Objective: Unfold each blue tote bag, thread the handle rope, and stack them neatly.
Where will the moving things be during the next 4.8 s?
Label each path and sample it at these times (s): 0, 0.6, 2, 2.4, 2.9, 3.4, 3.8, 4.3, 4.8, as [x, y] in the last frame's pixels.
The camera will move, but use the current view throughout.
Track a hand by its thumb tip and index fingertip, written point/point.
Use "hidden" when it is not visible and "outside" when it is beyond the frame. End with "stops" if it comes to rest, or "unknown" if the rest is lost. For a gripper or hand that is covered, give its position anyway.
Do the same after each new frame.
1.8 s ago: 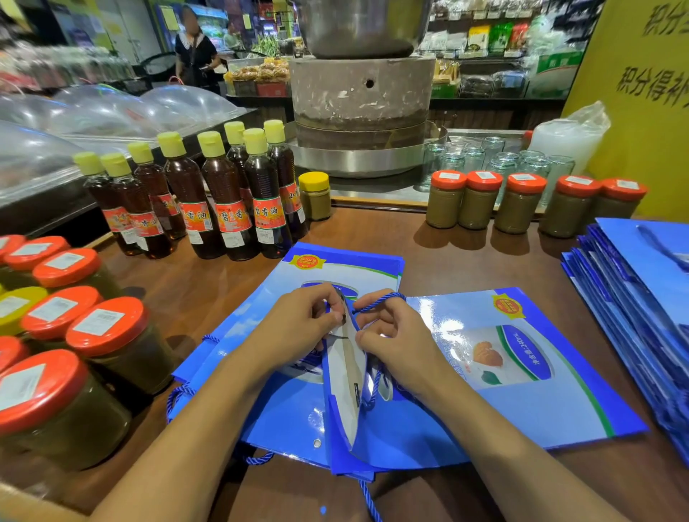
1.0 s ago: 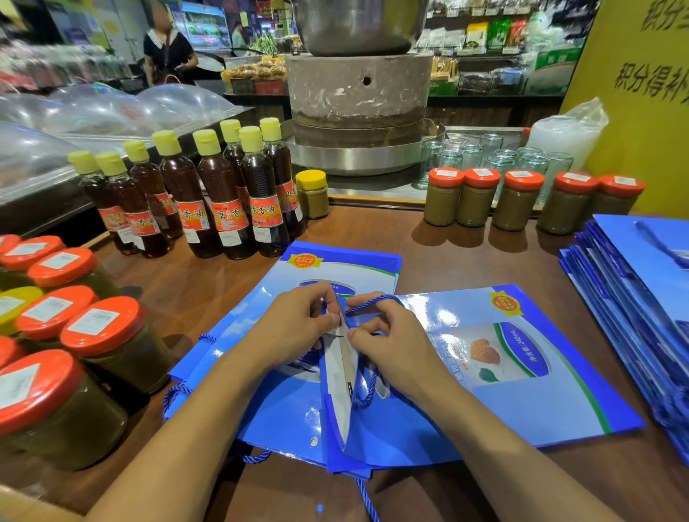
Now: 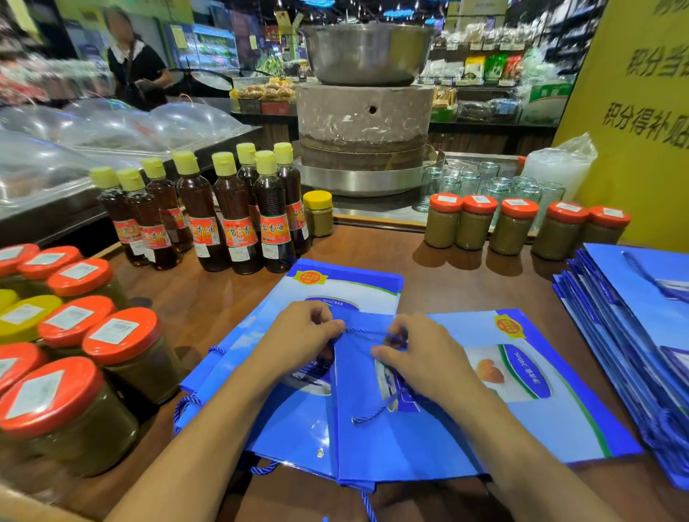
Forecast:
blue paper tote bag: [479, 396] [465, 392] [504, 393] [494, 384] [500, 392] [525, 458] [553, 471] [549, 476] [555, 452]
blue handle rope: [385, 350] [413, 329] [504, 384] [504, 384] [504, 384] [524, 440] [543, 448] [547, 437] [551, 415]
left hand: [340, 324]/[327, 334] [328, 334]/[334, 316] [490, 397]/[451, 379] [474, 411]/[439, 374] [466, 398]/[427, 370] outside/[396, 498] outside [461, 516]/[406, 508] [468, 509]/[407, 495]
right hand: [373, 345]/[393, 342] [411, 309]/[419, 331] [536, 436]/[557, 393] [531, 434]/[547, 387] [552, 435]/[569, 411] outside outside outside/[637, 513] outside/[642, 479]

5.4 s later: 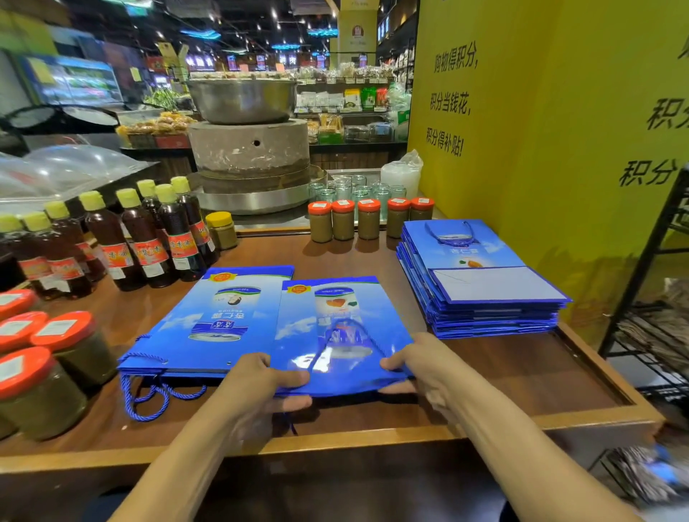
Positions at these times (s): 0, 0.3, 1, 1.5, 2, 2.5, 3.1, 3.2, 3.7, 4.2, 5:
blue paper tote bag: [340, 332] [350, 336] [421, 213] [474, 257] [469, 255] [467, 256] [471, 256] [473, 259] [466, 261] [472, 258] [461, 254]
blue handle rope: [347, 322] [357, 335] [433, 213] [490, 254] [484, 259] [482, 260] [481, 260] [483, 261] [478, 264] [485, 258] hidden
left hand: [316, 378]/[292, 365] [330, 382]/[310, 370] [402, 256]/[397, 241] [481, 285]/[443, 266] [477, 318]/[443, 264] [476, 317]/[439, 285] [468, 315]/[442, 280] [467, 317]/[441, 285] [468, 334]/[442, 270] [480, 325]/[444, 254] [195, 282]/[194, 284]
right hand: [379, 370]/[382, 350] [385, 371]/[393, 347] [470, 253]/[470, 235] [523, 276]/[542, 261] [527, 325]/[535, 272] [523, 329]/[531, 265] [521, 316]/[531, 268] [521, 316]/[533, 267] [526, 338]/[527, 269] [528, 333]/[536, 256] [267, 262]/[285, 269]

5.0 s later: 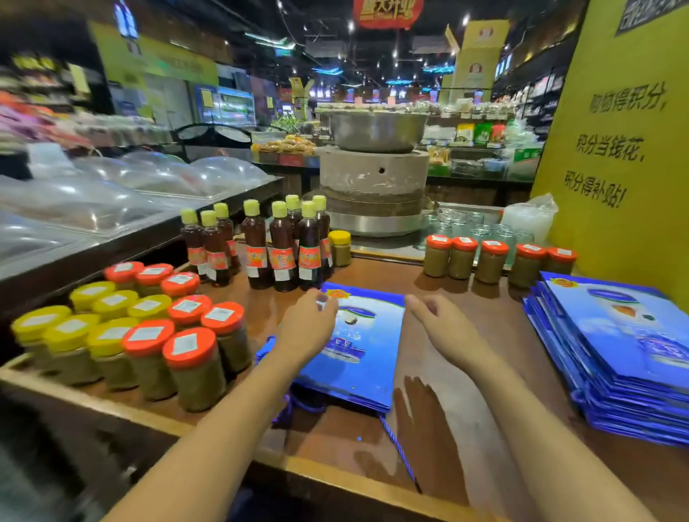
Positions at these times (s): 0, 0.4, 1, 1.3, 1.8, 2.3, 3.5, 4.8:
blue paper tote bag: [344, 342] [344, 343] [408, 329] [431, 330] [435, 341] stops
blue handle rope: hidden hidden hidden [291, 339] [291, 339] [358, 341] [414, 333] [405, 335]
left hand: [335, 298]/[329, 299] [316, 349]/[303, 346] [362, 314]/[346, 325] [381, 320]/[371, 319] [380, 322]/[362, 313] [388, 310]/[395, 303] [404, 374]/[406, 351] [409, 350]/[407, 355]
right hand: [408, 294]/[417, 302] [373, 371]/[386, 375] [447, 359]/[455, 348] [467, 363]/[472, 358] [440, 342]/[452, 344] [422, 345]/[433, 346] [425, 352]/[422, 353] [421, 361]/[421, 359]

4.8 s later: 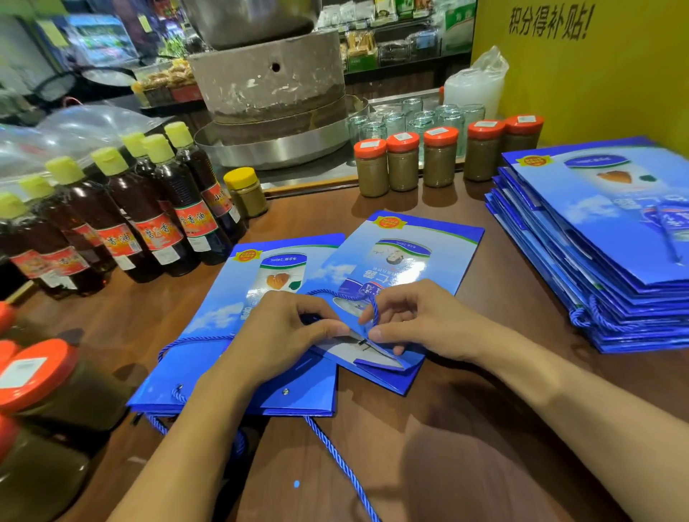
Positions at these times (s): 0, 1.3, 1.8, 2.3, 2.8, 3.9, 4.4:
blue paper tote bag: [382, 291] [385, 279] [391, 278] [389, 283] [389, 290] [385, 289] [383, 258]
blue handle rope: [344, 296] [338, 278] [360, 280] [396, 275] [381, 296] [386, 289] hidden
left hand: [349, 323]/[347, 330] [360, 330]/[355, 328] [346, 324]/[336, 309] [351, 337]/[358, 326] [313, 347]/[336, 340] [392, 352]/[372, 315] [352, 298]/[352, 303]
right hand: [369, 332]/[369, 327] [364, 327]/[373, 318] [378, 285]/[387, 302] [402, 265]/[402, 282] [377, 285]/[383, 285] [424, 261]/[437, 271] [502, 222]/[487, 246]

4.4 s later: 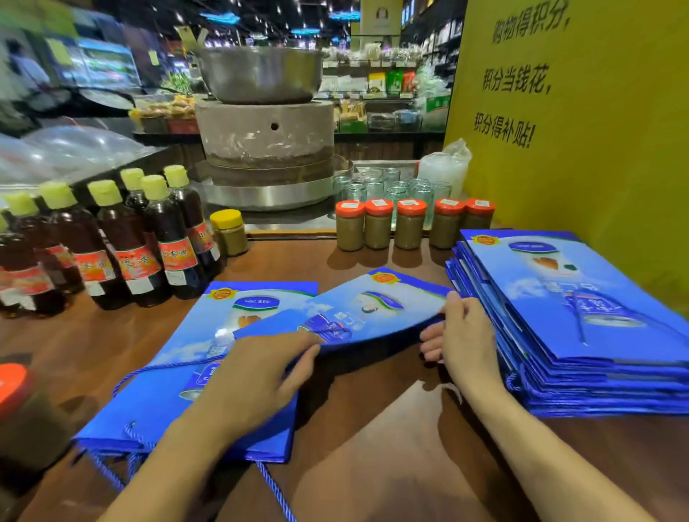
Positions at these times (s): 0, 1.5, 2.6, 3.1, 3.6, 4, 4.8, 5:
blue paper tote bag: [350, 312] [353, 354] [352, 360] [361, 365] stops
blue handle rope: [167, 366] [167, 366] [374, 345] [335, 355] [346, 396] [346, 396] [325, 391] [318, 359]
left hand: [317, 348]/[317, 352] [272, 347]/[260, 331] [273, 362]/[265, 342] [258, 376]/[280, 344] [273, 363]/[282, 346] stops
right hand: [453, 291]/[441, 311] [338, 377]/[357, 374] [414, 280]/[402, 278] [329, 305]/[321, 300] [314, 333]/[327, 339] [314, 339]/[306, 347] [291, 358]/[287, 365] [288, 360]/[294, 361]

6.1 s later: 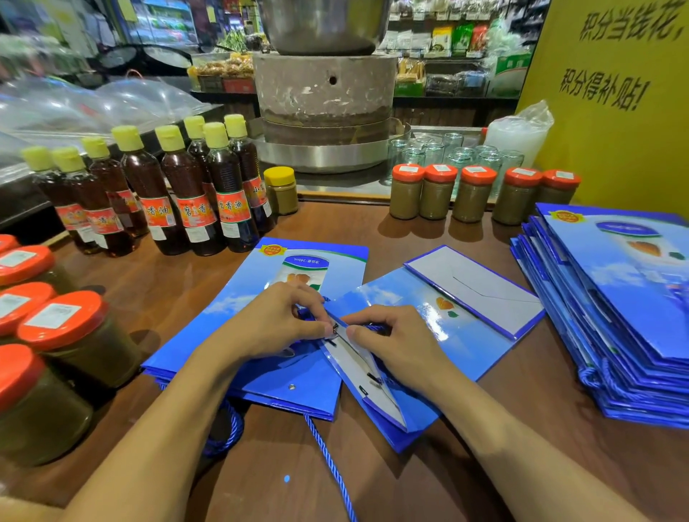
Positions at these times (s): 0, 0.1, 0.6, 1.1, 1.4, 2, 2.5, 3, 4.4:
blue paper tote bag: [425, 332] [426, 332] [427, 331] [423, 338] [416, 342] [413, 344] [438, 372] [460, 384] [451, 379]
blue handle rope: [371, 328] [373, 329] [372, 327] [403, 276] [410, 283] [406, 302] [445, 371] [470, 363] [460, 378]
left hand: [335, 329]/[330, 330] [334, 330]/[329, 331] [328, 335]/[322, 335] [321, 324]/[322, 328] [323, 332]/[333, 316] [324, 333]/[336, 315] [357, 356]/[325, 339] [387, 403]/[386, 341] [412, 389]/[399, 338]
right hand: [350, 325]/[342, 320] [351, 326]/[343, 321] [350, 327]/[344, 324] [401, 272]/[393, 262] [410, 282]/[403, 270] [411, 307]/[410, 299] [462, 391]/[503, 382] [525, 440]/[503, 414] [492, 398]/[503, 358]

